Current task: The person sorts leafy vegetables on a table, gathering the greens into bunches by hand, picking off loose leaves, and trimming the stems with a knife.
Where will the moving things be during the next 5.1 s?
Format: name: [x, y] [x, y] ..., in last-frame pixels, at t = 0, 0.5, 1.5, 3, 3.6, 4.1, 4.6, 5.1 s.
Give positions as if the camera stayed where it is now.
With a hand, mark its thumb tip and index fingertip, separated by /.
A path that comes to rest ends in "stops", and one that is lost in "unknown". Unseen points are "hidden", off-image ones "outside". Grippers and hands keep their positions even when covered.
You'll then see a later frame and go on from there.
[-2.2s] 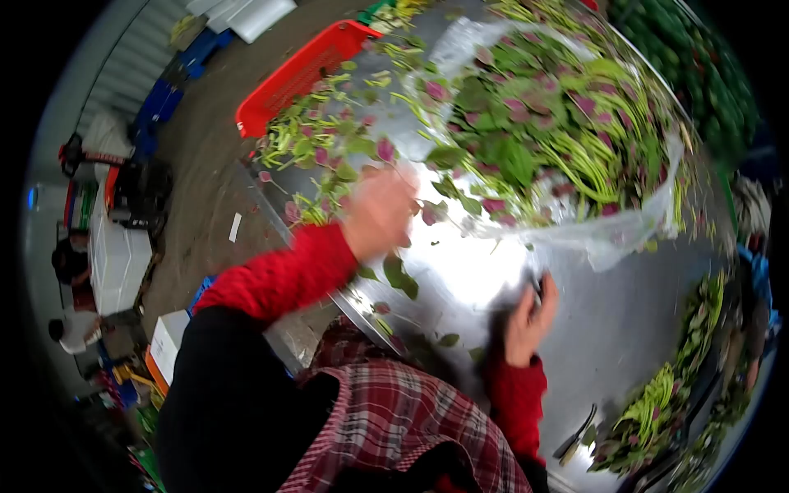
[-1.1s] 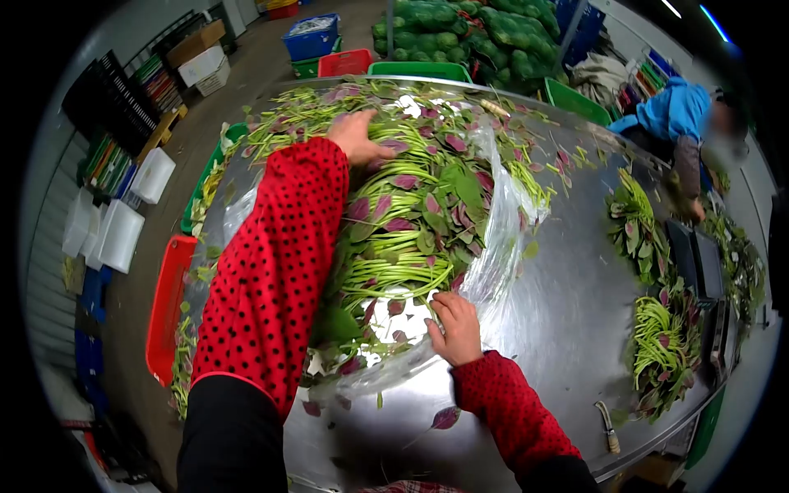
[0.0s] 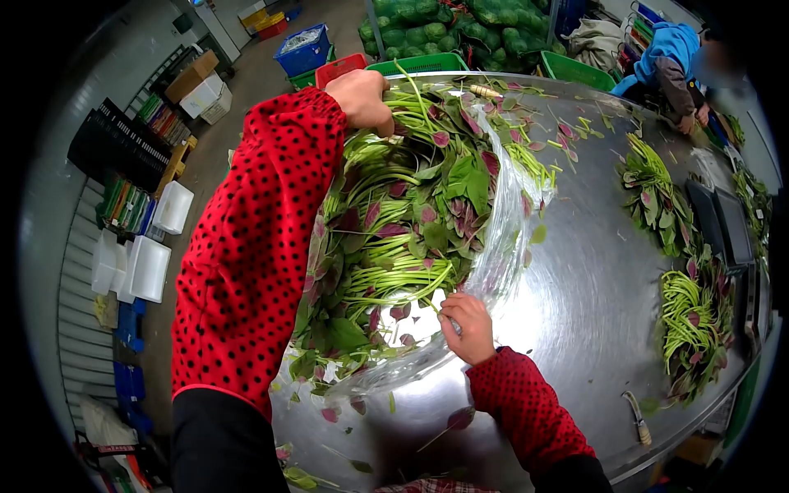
bunch of green and purple leafy amaranth: [434, 145] [442, 181] [461, 240] [538, 346] [519, 437] [516, 428] [521, 446] [544, 452]
left hand: [383, 130]/[378, 103] [408, 210]/[386, 182] [364, 138]/[368, 116] [463, 345]/[460, 331] [488, 462]/[493, 450] [490, 465]/[498, 457] outside outside
right hand: [445, 318]/[446, 313] [457, 157]/[418, 160] [453, 242]/[444, 242] [534, 377]/[527, 355] [515, 469]/[512, 451] [504, 487]/[524, 463] outside/[514, 486] outside/[522, 482]

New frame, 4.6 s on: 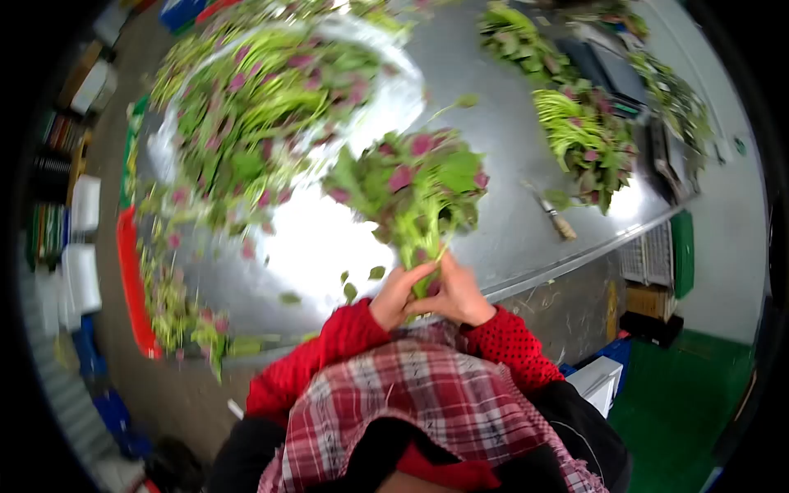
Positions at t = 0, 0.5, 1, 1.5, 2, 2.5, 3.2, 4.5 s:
bunch of green and purple leafy amaranth: [417, 203] [430, 177] [237, 246] [254, 216] [250, 273] [279, 288] [251, 299] [178, 335]
curved knife with wooden handle: [551, 213] [551, 213] [551, 213] [551, 213] [551, 213] [551, 213] [297, 216] [337, 205]
left hand: [427, 264]/[437, 260] [434, 257]/[436, 237] [331, 330]/[319, 309] [286, 255]/[277, 221] [237, 228]/[224, 195] [250, 236]/[234, 214] [224, 247]/[218, 241] [153, 295]/[140, 273]
right hand: [411, 309]/[426, 242] [404, 265]/[424, 219] [316, 291]/[296, 269] [286, 296]/[266, 265] [296, 150]/[284, 124] [308, 197]/[298, 163] [301, 238]/[302, 214] [333, 213]/[338, 208]

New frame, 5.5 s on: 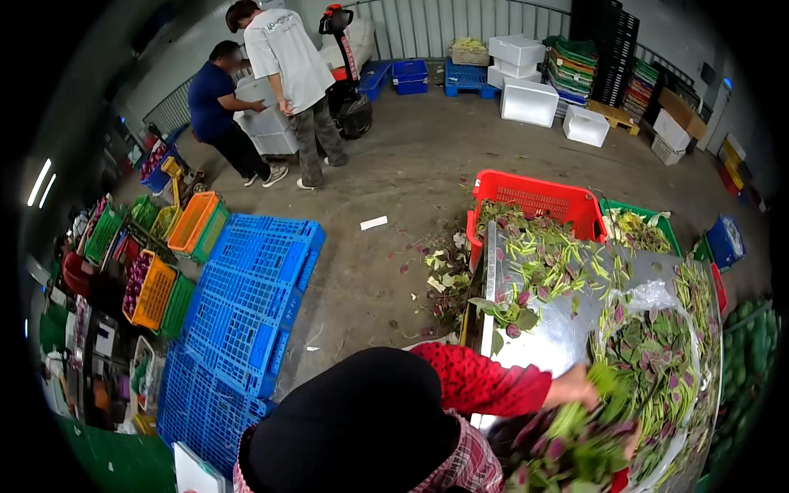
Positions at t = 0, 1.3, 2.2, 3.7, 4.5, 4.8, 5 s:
bunch of green and purple leafy amaranth: [573, 438] [527, 443] [539, 447] [529, 399] [480, 426] stops
left hand: [595, 404]/[597, 380] [575, 432]/[589, 409] [534, 445]/[538, 436] [516, 393]/[526, 388] [459, 421]/[464, 424] stops
right hand: [623, 412]/[622, 409] [536, 446]/[523, 445] [537, 449]/[531, 437] [525, 396]/[526, 378] [574, 444]/[572, 443] [513, 450]/[516, 446] [574, 453]/[577, 452]

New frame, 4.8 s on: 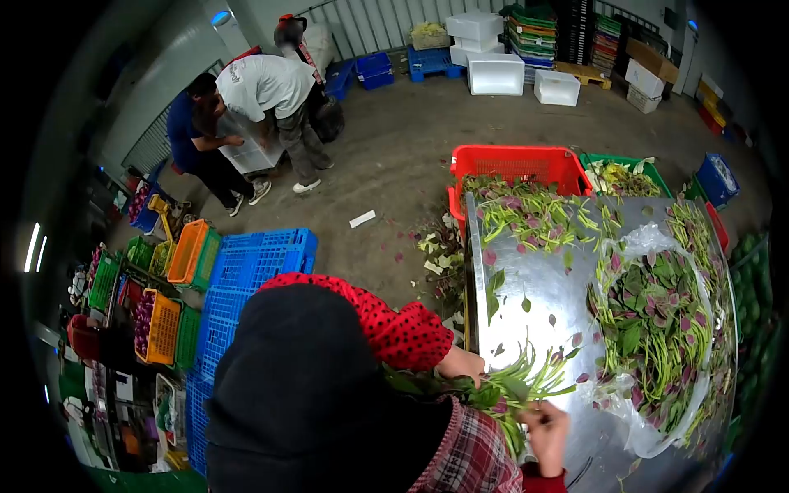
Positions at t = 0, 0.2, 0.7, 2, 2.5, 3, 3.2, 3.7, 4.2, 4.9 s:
bunch of green and purple leafy amaranth: [487, 392] [489, 393] [485, 397] [489, 394] [494, 393] [495, 393] [491, 391] [489, 383] [498, 387] [447, 389]
left hand: [461, 390]/[466, 392] [466, 391]/[472, 392] [469, 394]/[472, 391] [477, 399]/[477, 401] [483, 401]/[480, 401] [485, 409]/[483, 409] [469, 397]/[476, 396] [457, 400]/[476, 393] [473, 395]/[488, 397] [464, 408]/[475, 410]
right hand: [525, 416]/[528, 412] [589, 410]/[592, 408] [554, 402]/[563, 399] [564, 423]/[568, 420] [579, 426]/[582, 429] [507, 415]/[511, 411] [586, 427]/[587, 429] [507, 410]/[518, 413] [504, 417]/[508, 416] [503, 387]/[538, 348]

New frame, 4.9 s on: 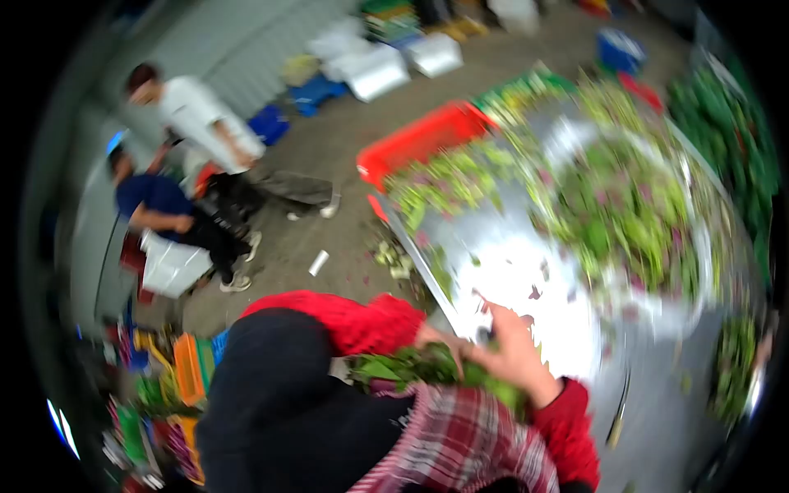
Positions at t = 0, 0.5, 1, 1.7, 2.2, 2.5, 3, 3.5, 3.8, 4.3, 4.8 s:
bunch of green and purple leafy amaranth: [432, 372] [450, 348] [455, 354] [457, 349] [495, 364] [558, 316] [574, 342] [559, 332] [549, 329] [546, 324] [549, 319]
left hand: [455, 382]/[470, 379] [477, 359]/[487, 352] [483, 356]/[490, 347] [489, 365]/[493, 349] [456, 407]/[449, 405] [534, 343]/[535, 331] [535, 375]/[534, 374] [525, 351]/[531, 358] [514, 366]/[524, 356] [512, 359]/[524, 347] [516, 360]/[530, 339]
right hand: [468, 345]/[481, 294] [573, 363]/[600, 321] [613, 361]/[611, 348] [495, 404]/[493, 372] [492, 428]/[491, 408] [510, 385]/[514, 363] [522, 383]/[536, 361] [528, 369]/[530, 359] [509, 377]/[527, 354] [515, 366]/[514, 357] [516, 369]/[522, 356]

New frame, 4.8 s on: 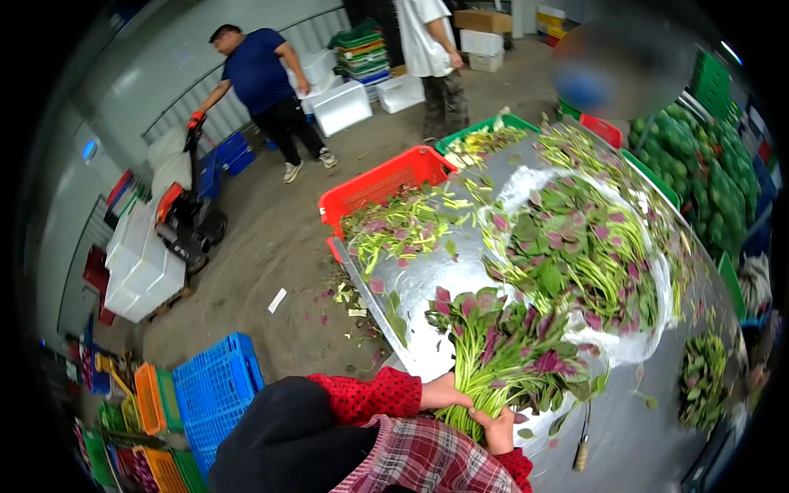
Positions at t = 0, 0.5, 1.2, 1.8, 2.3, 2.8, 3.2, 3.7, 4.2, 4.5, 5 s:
bunch of green and purple leafy amaranth: [503, 364] [515, 361] [610, 366] [585, 316] [555, 300] [555, 304] [563, 301] [524, 361] [520, 370] [522, 365] [543, 369]
left hand: [472, 404]/[485, 383] [474, 396]/[473, 396] [522, 280]/[528, 277] [500, 239]/[513, 236] [503, 276]/[510, 272] [516, 280]/[514, 283] [504, 291]/[503, 290] [489, 393]/[496, 391] [506, 412]/[508, 409] [499, 421]/[502, 411] [487, 423]/[482, 420]
right hand: [472, 412]/[478, 399] [486, 418]/[483, 416] [610, 457]/[602, 468] [622, 379]/[617, 389] [593, 387]/[590, 386] [604, 378]/[601, 381] [577, 372]/[574, 378] [501, 396]/[501, 390] [483, 420]/[491, 403] [477, 418]/[479, 413] [499, 414]/[509, 394]

